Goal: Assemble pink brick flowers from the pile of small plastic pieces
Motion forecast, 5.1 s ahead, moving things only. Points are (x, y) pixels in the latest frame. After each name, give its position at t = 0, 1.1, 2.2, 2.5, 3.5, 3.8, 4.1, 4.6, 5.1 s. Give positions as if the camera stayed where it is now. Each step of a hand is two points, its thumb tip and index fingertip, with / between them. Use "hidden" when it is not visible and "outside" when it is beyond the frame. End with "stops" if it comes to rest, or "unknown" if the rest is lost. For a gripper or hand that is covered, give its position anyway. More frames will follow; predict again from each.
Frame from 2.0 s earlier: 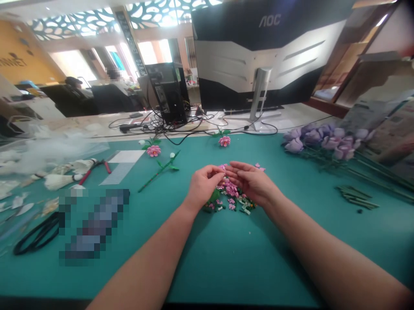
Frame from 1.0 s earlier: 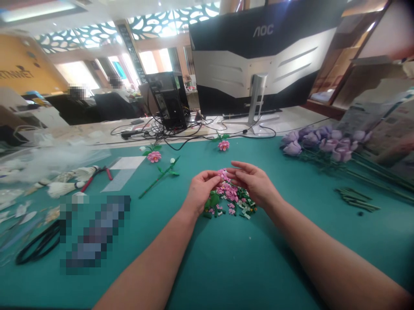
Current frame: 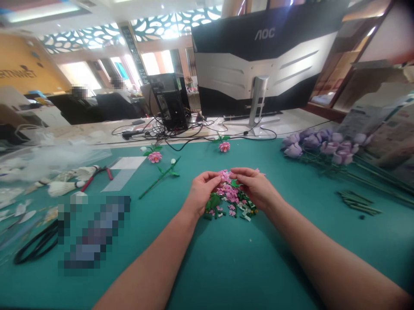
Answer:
left hand: (223, 177)/(221, 176) (224, 177)/(222, 177) (227, 180)/(225, 179) (228, 180)/(225, 180) (229, 184)/(227, 183) (227, 185)/(227, 184) (228, 188)/(229, 184) (228, 189)/(230, 185) (227, 183)/(226, 183)
right hand: (234, 176)/(232, 171) (232, 175)/(231, 173) (228, 181)/(227, 179) (228, 182)/(228, 181) (226, 181)/(230, 182) (225, 186)/(228, 183) (227, 190)/(230, 185) (226, 190)/(230, 183) (225, 182)/(227, 180)

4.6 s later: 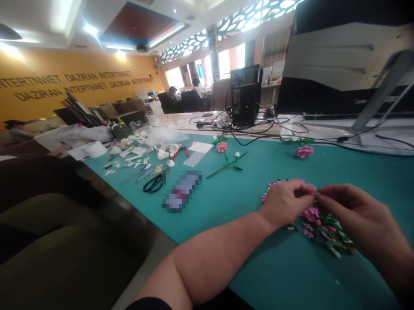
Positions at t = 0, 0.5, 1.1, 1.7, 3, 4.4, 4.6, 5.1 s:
small pink brick petal assembly: (314, 190) (310, 186) (314, 188) (313, 191) (303, 182) stops
left hand: (315, 199)/(317, 195) (316, 191)/(313, 191) (322, 192)/(315, 190) (319, 196)/(314, 196) (301, 179)/(300, 181) (298, 176)/(296, 177) stops
right hand: (314, 199)/(319, 194) (317, 190)/(315, 188) (318, 194)/(312, 189) (316, 201)/(314, 196) (330, 189)/(319, 187) (314, 208)/(308, 210) (312, 214)/(310, 220) (310, 213)/(311, 221)

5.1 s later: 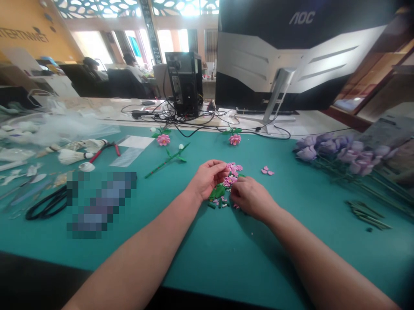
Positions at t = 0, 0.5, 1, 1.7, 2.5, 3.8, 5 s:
left hand: (227, 165)/(226, 166) (231, 168)/(230, 166) (237, 172)/(233, 170) (240, 174)/(236, 172) (239, 174)/(237, 173) (236, 176)/(234, 174) (226, 169)/(225, 167)
right hand: (236, 192)/(237, 198) (237, 174)/(235, 174) (237, 172)/(237, 172) (237, 170)/(239, 172) (236, 172)/(239, 173) (235, 174)/(233, 173) (239, 179)/(237, 180)

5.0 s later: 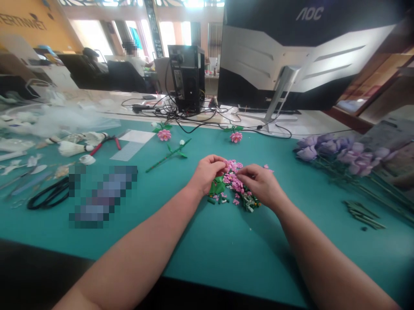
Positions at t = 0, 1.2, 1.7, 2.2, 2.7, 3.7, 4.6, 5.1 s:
small pink brick petal assembly: (228, 164) (227, 165) (228, 164) (232, 166) (234, 165) (236, 167) (234, 167) (233, 165)
left hand: (227, 165)/(225, 164) (227, 167)/(227, 163) (227, 167)/(227, 162) (231, 165)/(231, 161) (234, 167)/(233, 164) (239, 170)/(238, 169) (238, 170)/(237, 170) (236, 167)/(235, 164)
right hand: (239, 176)/(237, 177) (230, 191)/(230, 194) (235, 184)/(230, 185) (238, 171)/(236, 170) (237, 170)/(237, 170) (237, 170)/(240, 170) (235, 169)/(238, 169) (233, 167)/(233, 166)

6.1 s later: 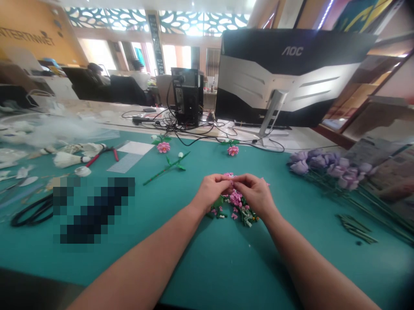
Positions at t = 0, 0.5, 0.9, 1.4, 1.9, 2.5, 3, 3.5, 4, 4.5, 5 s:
left hand: (235, 183)/(233, 181) (234, 180)/(232, 180) (229, 176)/(230, 179) (233, 171)/(230, 173) (223, 170)/(223, 168) (225, 170)/(224, 169) (226, 170)/(224, 168) (229, 173)/(229, 171) (236, 177)/(234, 175) (239, 179)/(236, 176) (239, 179)/(236, 177)
right hand: (233, 183)/(231, 181) (235, 183)/(230, 181) (240, 179)/(234, 178) (242, 182)/(236, 179) (234, 192)/(230, 194) (240, 212)/(238, 215) (235, 209)/(233, 214) (238, 182)/(233, 182) (238, 178)/(241, 180) stops

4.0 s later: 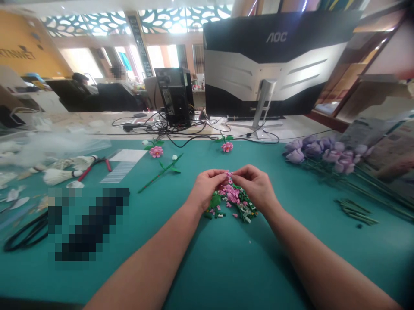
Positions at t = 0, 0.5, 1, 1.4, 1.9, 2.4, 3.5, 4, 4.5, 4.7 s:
small pink brick petal assembly: (229, 176) (230, 175) (230, 175) (230, 175) (241, 170) (263, 178) stops
left hand: (229, 175)/(228, 174) (233, 176)/(230, 174) (233, 177)/(230, 175) (233, 177)/(231, 176) (231, 172)/(229, 172) (226, 170)/(227, 175) (224, 169)/(224, 174) (218, 163)/(216, 181) (217, 171)/(221, 166) (216, 173)/(221, 168)
right hand: (231, 176)/(235, 178) (233, 175)/(236, 177) (232, 177)/(237, 179) (233, 177)/(237, 179) (243, 171)/(245, 171) (267, 178)/(266, 177) (266, 173)/(264, 170) (241, 187)/(237, 191) (243, 193)/(239, 197) (244, 197)/(239, 199)

